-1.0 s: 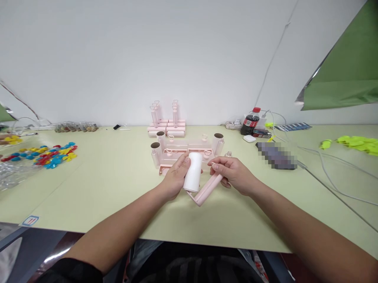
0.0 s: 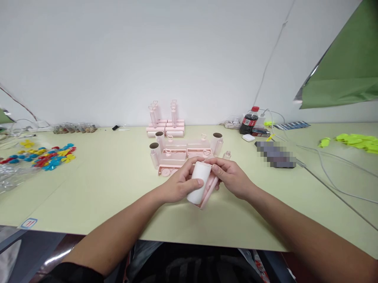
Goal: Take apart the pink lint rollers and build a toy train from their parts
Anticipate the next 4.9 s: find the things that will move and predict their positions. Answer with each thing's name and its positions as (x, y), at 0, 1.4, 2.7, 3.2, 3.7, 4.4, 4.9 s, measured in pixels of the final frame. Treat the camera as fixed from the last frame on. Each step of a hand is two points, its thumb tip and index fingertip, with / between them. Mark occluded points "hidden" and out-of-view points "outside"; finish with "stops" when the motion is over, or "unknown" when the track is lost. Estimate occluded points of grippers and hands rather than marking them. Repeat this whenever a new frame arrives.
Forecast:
pink roller frame: (209, 189) (208, 184) (209, 186) (208, 181) stops
left hand: (204, 181)/(206, 160) (211, 207)/(197, 185) (210, 209)/(200, 183) (210, 200)/(198, 179) (210, 196)/(199, 176) (211, 194)/(199, 177) (212, 193)/(198, 178)
right hand: (210, 165)/(202, 166) (203, 194)/(212, 183) (203, 194)/(212, 186) (204, 187)/(207, 179) (205, 184)/(204, 176) stops

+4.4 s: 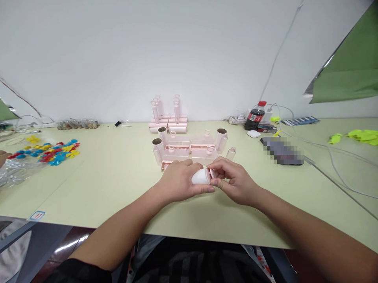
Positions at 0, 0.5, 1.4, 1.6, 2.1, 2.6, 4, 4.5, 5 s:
white lint roll with pink end caps: (197, 176) (198, 175) (197, 174) (197, 174) (197, 169) (200, 175) (204, 167) (199, 170) (183, 161)
pink roller frame: (211, 175) (212, 174) (211, 174) (211, 174) (205, 176) (211, 179) (215, 171) (208, 173) (192, 163)
left hand: (215, 191)/(202, 173) (216, 189)/(201, 175) (216, 183)/(201, 179) (214, 183)/(201, 177) (207, 172)/(201, 163) (211, 177)/(205, 167) (176, 149)/(174, 142) (208, 174)/(203, 159) (193, 156)/(191, 153)
right hand: (211, 180)/(207, 173) (211, 180)/(208, 172) (212, 179)/(207, 171) (212, 179)/(207, 170) (212, 172)/(207, 165) (206, 181)/(207, 182) (213, 172)/(212, 172) (206, 179)/(206, 178) (227, 155)/(230, 150)

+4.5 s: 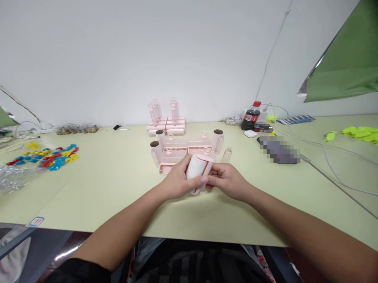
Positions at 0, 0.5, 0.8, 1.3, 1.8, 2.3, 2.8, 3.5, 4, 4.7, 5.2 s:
white lint roll with pink end caps: (196, 171) (180, 163) (182, 163) (183, 165) (185, 165) (185, 166) (186, 166) (186, 166) (188, 170) (174, 158) (174, 158)
pink roller frame: (205, 174) (189, 164) (190, 164) (191, 167) (192, 167) (192, 167) (193, 169) (194, 169) (197, 173) (183, 157) (183, 157)
clear pink roller handle: (226, 156) (226, 157) (221, 161) (215, 169) (212, 167) (211, 169) (211, 172) (211, 173) (212, 175) (203, 151) (201, 153)
pink heart-loop cap: (207, 150) (207, 150) (207, 150) (207, 150) (207, 150) (207, 150) (207, 150) hidden hidden hidden (221, 144)
left hand: (205, 175)/(200, 160) (190, 157)/(189, 154) (191, 157)/(190, 156) (193, 158)/(191, 157) (194, 159)/(192, 157) (194, 161)/(191, 155) (197, 164)/(191, 158) (197, 163)/(191, 157) (200, 166)/(192, 160) (182, 151)/(179, 147) (182, 150)/(181, 148)
right hand: (203, 180)/(203, 179) (224, 155)/(227, 151) (217, 165)/(221, 167) (210, 178)/(207, 169) (211, 174)/(203, 164) (213, 174)/(206, 168) (211, 175)/(206, 172) (211, 174)/(206, 171) (211, 172)/(208, 169) (212, 154)/(206, 148) (223, 146)/(229, 148)

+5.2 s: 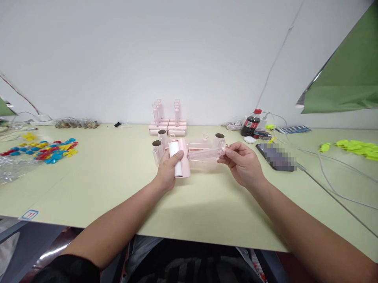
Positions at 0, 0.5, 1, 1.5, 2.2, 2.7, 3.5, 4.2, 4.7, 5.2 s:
white lint roll with pink end caps: (175, 158) (177, 159) (181, 162) (182, 164) (175, 159) (195, 169) (220, 143) (199, 164) (200, 166) (198, 168)
pink roller frame: (184, 157) (186, 160) (189, 164) (190, 166) (185, 158) (203, 174) (228, 154) (207, 172) (207, 170) (205, 173)
clear pink roller handle: (204, 154) (206, 158) (212, 166) (213, 168) (205, 156) (224, 190) (238, 173) (228, 184) stops
pink heart-loop cap: (223, 147) (231, 159) (237, 172) (238, 175) (230, 155) (250, 206) (251, 194) (249, 199) stops
translucent pink roller cover: (203, 163) (203, 163) (203, 163) (203, 163) (203, 163) hidden hidden (186, 157) (190, 157) (192, 161)
left hand: (184, 151)/(182, 148) (187, 153)/(183, 150) (192, 157)/(187, 152) (193, 160)/(188, 153) (185, 151)/(181, 148) (205, 163)/(199, 157) unknown
right hand: (225, 149)/(230, 152) (229, 160)/(236, 156) (230, 157)/(213, 165) (228, 160)/(229, 175) (215, 160)/(213, 160) (219, 195)/(223, 199) (238, 178)/(227, 178) (222, 190)/(225, 191) (218, 187)/(225, 190) (217, 189)/(226, 192)

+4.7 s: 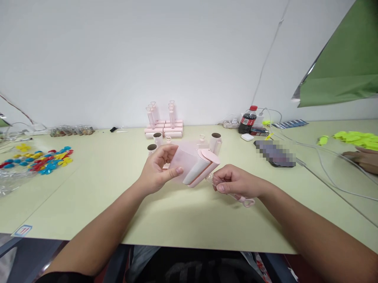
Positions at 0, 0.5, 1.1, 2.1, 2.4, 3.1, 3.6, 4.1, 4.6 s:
white lint roll with pink end caps: (197, 168) (195, 171) (193, 171) (188, 171) (187, 167) (202, 111) (204, 125) (200, 125) (199, 125)
pink roller frame: (204, 173) (203, 176) (201, 175) (196, 172) (196, 168) (212, 111) (204, 121) (200, 122) (199, 121)
clear pink roller handle: (224, 187) (225, 188) (225, 189) (222, 174) (222, 173) (236, 99) (208, 111) (203, 112) (202, 112)
pink heart-loop cap: (247, 201) (249, 203) (251, 204) (258, 181) (259, 182) (270, 82) (209, 102) (204, 103) (202, 102)
translucent pink roller cover: (185, 160) (188, 165) (190, 169) (186, 170) (184, 167) (199, 112) (204, 127) (200, 127) (199, 126)
left hand: (183, 169)/(179, 150) (186, 172)/(183, 153) (191, 170)/(185, 154) (188, 161)/(191, 162) (176, 153)/(197, 157) (180, 162)/(195, 155) (206, 199)/(212, 190) (198, 187)/(204, 184) (198, 186)/(204, 185)
right hand: (217, 190)/(224, 192) (216, 192)/(225, 194) (214, 187)/(218, 197) (216, 181)/(211, 170) (215, 179)/(212, 167) (231, 97)/(232, 100) (201, 115)/(206, 114) (197, 115)/(202, 114) (196, 115)/(200, 116)

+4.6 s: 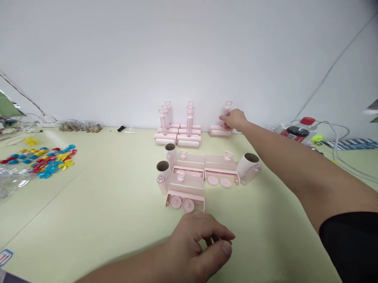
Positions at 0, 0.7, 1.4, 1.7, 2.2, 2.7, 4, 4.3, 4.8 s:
white lint roll with open cardboard core: (165, 175) (165, 175) (165, 170) (165, 170) (155, 155) (274, 267) (234, 226) (228, 220) (226, 214)
pink round end cap: (188, 205) (188, 205) (188, 205) (188, 205) (188, 205) hidden (193, 222) (203, 236) (203, 234)
left hand: (231, 249)/(238, 244) (242, 272)/(246, 266) (173, 169)/(162, 152) (170, 166)/(159, 148) (154, 157)/(132, 142) (215, 226)/(210, 214) (195, 220)/(189, 217) (201, 236)/(197, 233) (202, 234)/(197, 232)
right hand: (218, 120)/(223, 121) (254, 144)/(252, 145) (237, 218)/(235, 221) (235, 218)/(232, 221) (239, 214)/(232, 203) (241, 280)/(247, 239) (223, 249)/(225, 229) (219, 242)/(224, 227) (218, 233)/(223, 220)

